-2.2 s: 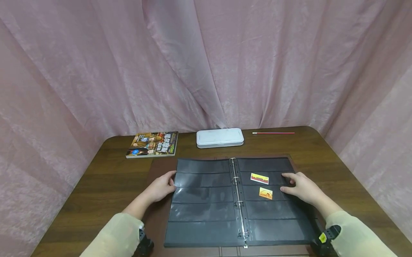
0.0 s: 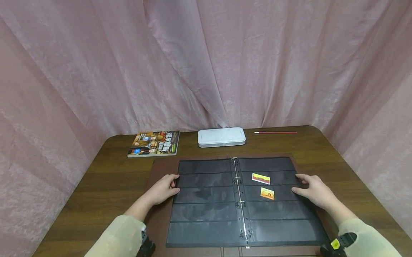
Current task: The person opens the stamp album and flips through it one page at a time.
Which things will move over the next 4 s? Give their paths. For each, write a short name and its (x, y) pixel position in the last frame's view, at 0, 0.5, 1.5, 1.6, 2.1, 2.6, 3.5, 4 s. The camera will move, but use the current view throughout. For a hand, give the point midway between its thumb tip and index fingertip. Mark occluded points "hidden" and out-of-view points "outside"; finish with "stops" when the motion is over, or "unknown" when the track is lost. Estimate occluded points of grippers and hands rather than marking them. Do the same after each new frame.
black album page with yellow stamps: (277, 198) (277, 198) (277, 198) (277, 198) (279, 197) (282, 194) (283, 190) (282, 187)
left hand: (179, 181) (179, 182) (179, 182) (179, 182) (179, 182) (179, 180) (184, 161) (188, 155)
right hand: (291, 182) (293, 181) (294, 177) (295, 176) (297, 174) (300, 168) (297, 156) (292, 151)

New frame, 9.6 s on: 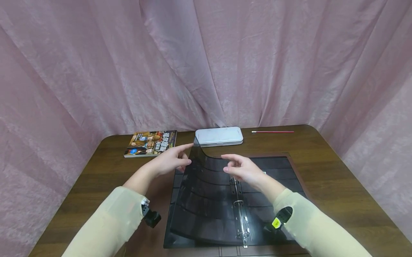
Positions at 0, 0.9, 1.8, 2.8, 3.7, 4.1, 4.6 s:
left hand: (191, 152) (184, 155) (180, 160) (174, 175) (176, 178) stops
right hand: (221, 162) (250, 173) (270, 178) (281, 181) (288, 181) (289, 181) (290, 178)

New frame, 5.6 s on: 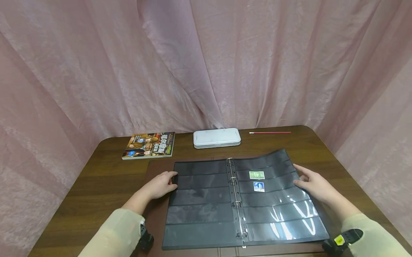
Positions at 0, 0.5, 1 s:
left hand: (176, 179) (176, 174) (178, 165)
right hand: (290, 172) (292, 166) (289, 156)

